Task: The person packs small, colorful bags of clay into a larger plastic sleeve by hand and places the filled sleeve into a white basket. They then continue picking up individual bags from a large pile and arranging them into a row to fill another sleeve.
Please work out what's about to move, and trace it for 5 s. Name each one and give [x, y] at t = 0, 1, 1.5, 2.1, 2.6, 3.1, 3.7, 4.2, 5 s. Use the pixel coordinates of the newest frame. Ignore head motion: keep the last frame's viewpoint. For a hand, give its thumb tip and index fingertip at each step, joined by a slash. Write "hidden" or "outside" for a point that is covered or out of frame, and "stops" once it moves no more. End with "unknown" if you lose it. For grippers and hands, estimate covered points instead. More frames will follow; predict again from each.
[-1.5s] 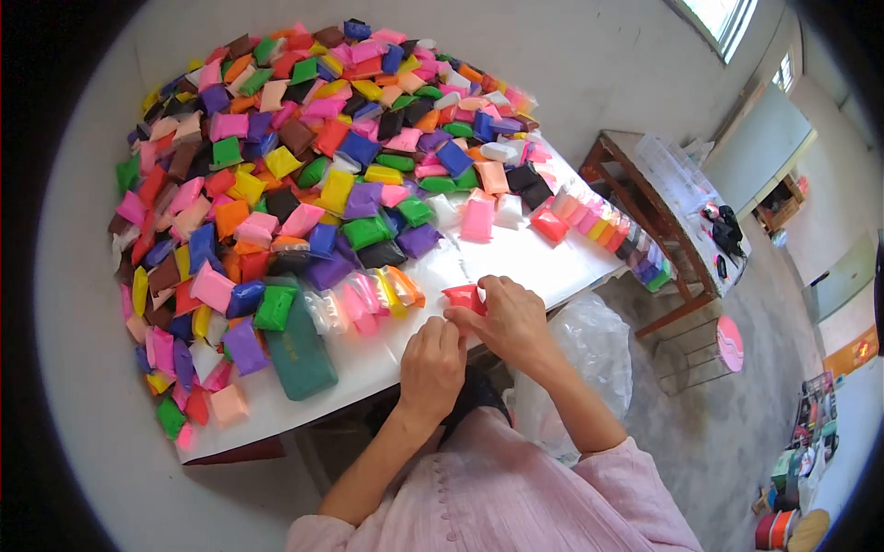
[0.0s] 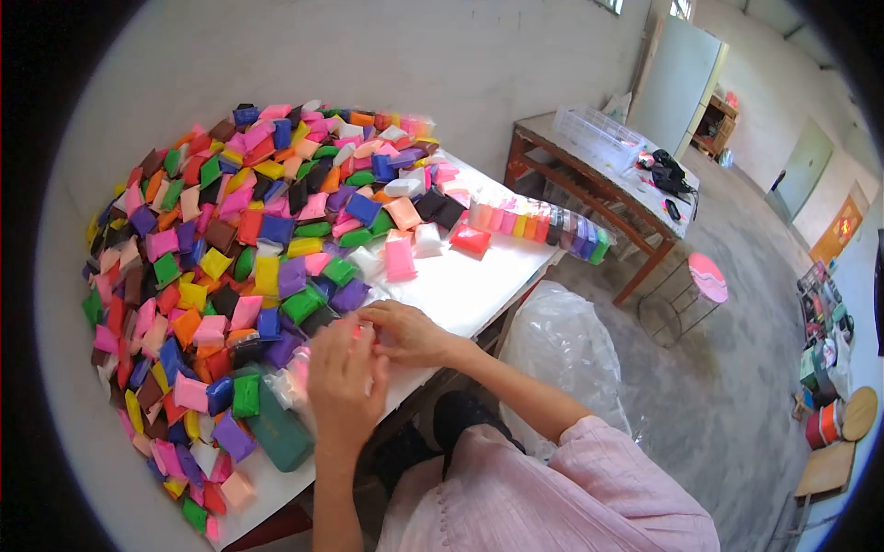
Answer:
black clay bag: [319, 319] [319, 319] [323, 321] [331, 305] [428, 340] [430, 333] [433, 330] [432, 334] [366, 320]
left hand: [378, 360]/[370, 331] [403, 389]/[392, 390] [400, 388]/[388, 390] [397, 389]/[387, 389] [431, 370]/[408, 364] [433, 361]/[423, 359] [431, 364]/[429, 365] [417, 365]/[416, 355] [366, 350]/[341, 289]
right hand: [372, 354]/[353, 312] [323, 285]/[315, 281] [344, 313]/[320, 315] [349, 300]/[345, 289] [454, 339]/[456, 334] [453, 349]/[455, 338] [456, 350]/[461, 343] [450, 356]/[455, 347] [385, 335]/[364, 304]

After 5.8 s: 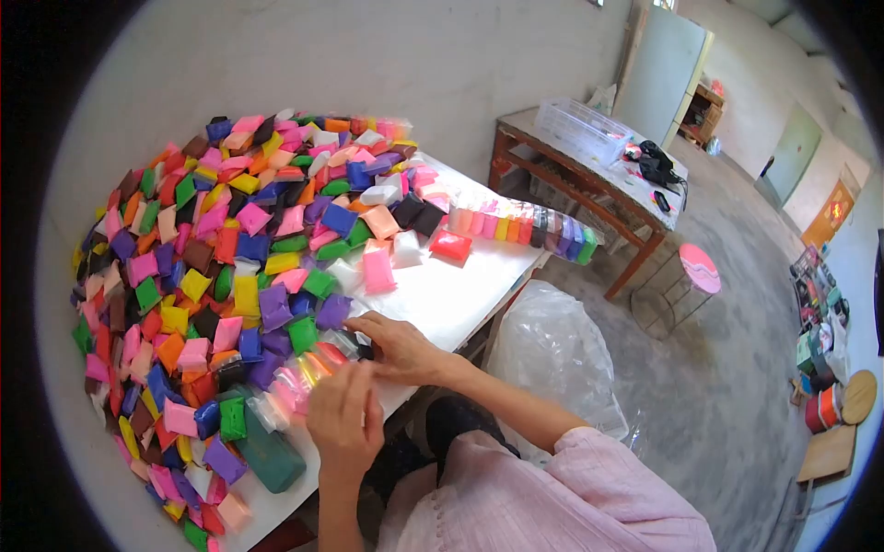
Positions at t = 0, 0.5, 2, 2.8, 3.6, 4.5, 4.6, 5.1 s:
brown clay bag: [197, 254] [197, 254] [197, 254] [344, 284] [413, 331] [415, 337] [424, 340] [382, 316]
left hand: [368, 392]/[362, 359] [388, 396]/[380, 403] [390, 396]/[380, 403] [390, 400]/[381, 404] [416, 358]/[404, 352] [408, 368]/[405, 367] [410, 370]/[407, 366] [351, 362]/[328, 317]
right hand: [366, 363]/[346, 320] [383, 318]/[359, 292] [238, 274]/[232, 267] [358, 285]/[340, 274] [434, 349]/[441, 336] [443, 352]/[444, 342] [442, 347]/[433, 340] [385, 337]/[366, 300]

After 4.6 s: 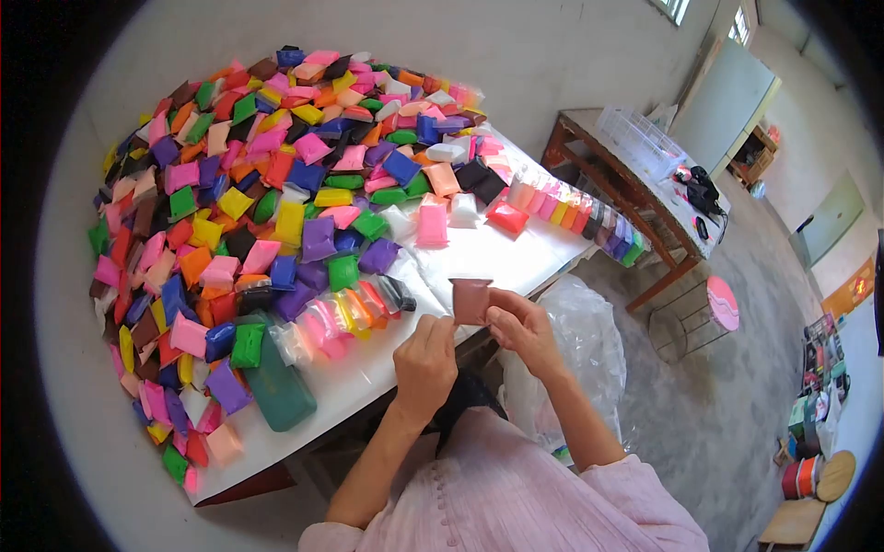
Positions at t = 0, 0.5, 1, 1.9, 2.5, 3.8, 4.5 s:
brown clay bag: [471, 301] [433, 269] [412, 281] stops
purple clay bag: [380, 152] [380, 152] [380, 152] [380, 152] hidden [473, 285] [481, 285]
left hand: [452, 328]/[450, 322] [398, 306]/[389, 253] [396, 316]/[391, 252] [456, 356]/[443, 353] [451, 353]/[436, 353] [461, 344]/[452, 340] [472, 308]/[466, 307]
right hand: [488, 312]/[478, 303] [432, 290]/[421, 249] [422, 303]/[411, 271] [421, 190]/[419, 179] [377, 154]/[379, 150] [473, 303]/[491, 280] [493, 304]/[497, 295]

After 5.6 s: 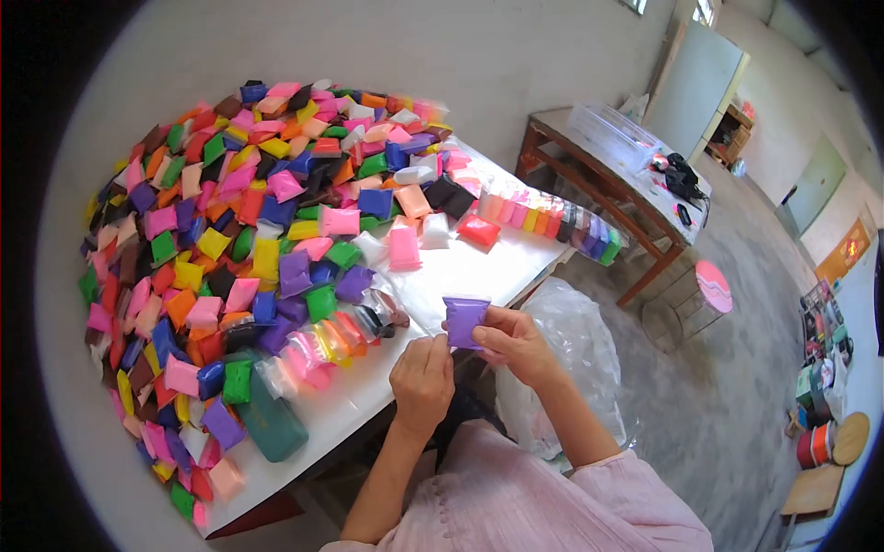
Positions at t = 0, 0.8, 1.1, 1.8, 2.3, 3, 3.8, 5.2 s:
purple clay bag: [466, 322] [408, 295] [400, 297] [402, 296] [402, 296] [402, 296] [402, 296] hidden
blue clay bag: [376, 203] [376, 203] [376, 203] [376, 203] [373, 203] [458, 299] [456, 299] [412, 287]
left hand: [445, 350]/[445, 338] [419, 356]/[418, 343] [411, 353]/[412, 341] [417, 356]/[416, 348] [418, 362]/[418, 352] [448, 333]/[426, 300] [450, 322]/[442, 324] [413, 317]/[392, 256]
right hand: [473, 327]/[458, 323] [419, 315]/[415, 284] [419, 324]/[414, 282] [434, 258]/[428, 230] [385, 209]/[385, 191] [477, 292]/[485, 270] [476, 318]/[484, 315] [429, 303]/[409, 267]

